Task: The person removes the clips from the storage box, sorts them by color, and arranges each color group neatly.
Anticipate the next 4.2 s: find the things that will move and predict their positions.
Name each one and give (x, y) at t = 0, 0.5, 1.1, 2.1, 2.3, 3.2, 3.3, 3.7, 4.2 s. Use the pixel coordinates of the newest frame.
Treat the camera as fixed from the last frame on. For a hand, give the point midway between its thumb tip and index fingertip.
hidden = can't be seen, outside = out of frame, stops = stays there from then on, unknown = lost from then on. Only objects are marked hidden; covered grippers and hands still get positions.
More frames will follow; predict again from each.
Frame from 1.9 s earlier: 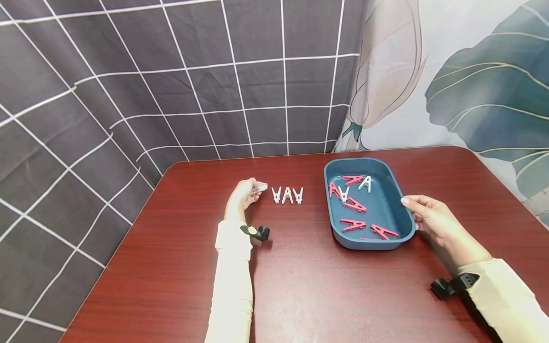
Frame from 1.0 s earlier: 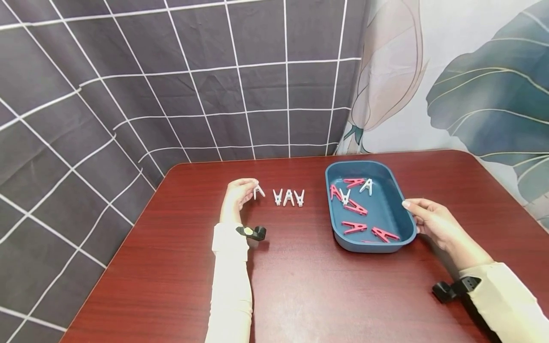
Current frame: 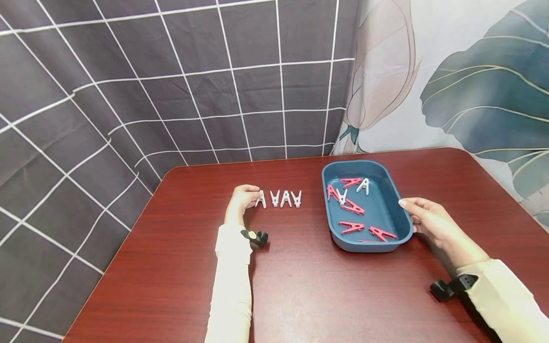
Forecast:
left hand: (264, 192) (261, 190) (269, 171) (312, 178) (315, 179) (338, 189) (342, 192) (345, 197) (346, 198)

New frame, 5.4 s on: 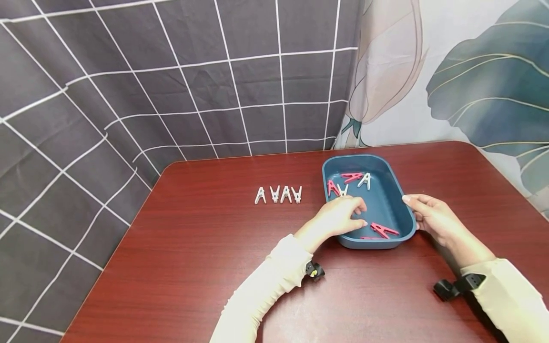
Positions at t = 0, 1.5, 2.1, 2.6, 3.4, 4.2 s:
pink clothes clip: hidden (359, 227) (358, 231) (361, 228) (360, 205) (341, 184)
left hand: (369, 218) (361, 229) (360, 231) (364, 228) (367, 206) (347, 176)

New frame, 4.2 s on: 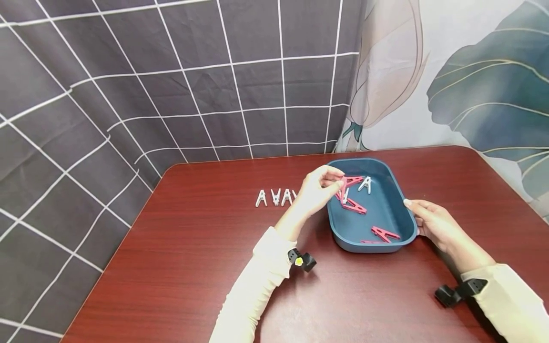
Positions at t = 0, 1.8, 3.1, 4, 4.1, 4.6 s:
pink clothes clip: (342, 187) (308, 190) (309, 208) (307, 228) stops
left hand: (348, 178) (312, 180) (317, 202) (312, 220) (311, 220) (313, 204)

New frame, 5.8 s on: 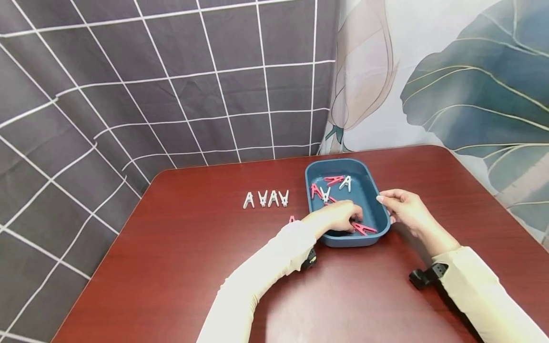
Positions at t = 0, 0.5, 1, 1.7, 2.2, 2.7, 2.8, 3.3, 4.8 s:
pink clothes clip: (363, 229) (363, 224) (361, 208) (333, 182) (302, 193) (285, 204) (278, 205) (276, 217) (272, 223)
left hand: (363, 228) (362, 225) (364, 208) (333, 181) (305, 188) (285, 197) (282, 198) (281, 210) (275, 206)

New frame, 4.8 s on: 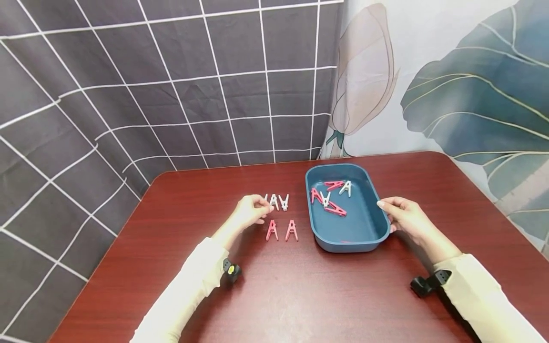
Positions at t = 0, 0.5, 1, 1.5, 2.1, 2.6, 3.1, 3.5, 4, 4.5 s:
pink clothes clip: (335, 209) (335, 209) (335, 209) (340, 211) (340, 211) (339, 215) (342, 209) (344, 203) (338, 193) (328, 195)
left hand: (275, 209) (303, 193) (336, 201) (346, 209) (343, 211) (342, 213) (345, 212) (349, 207) (345, 196) (335, 196)

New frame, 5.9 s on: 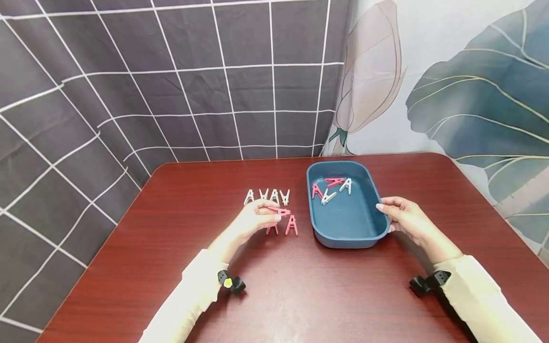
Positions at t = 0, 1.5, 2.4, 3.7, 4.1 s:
pink clothes clip: (279, 211) (253, 214) (260, 211) (279, 213) (282, 217)
left hand: (283, 214) (254, 215) (260, 207) (280, 209) (282, 213)

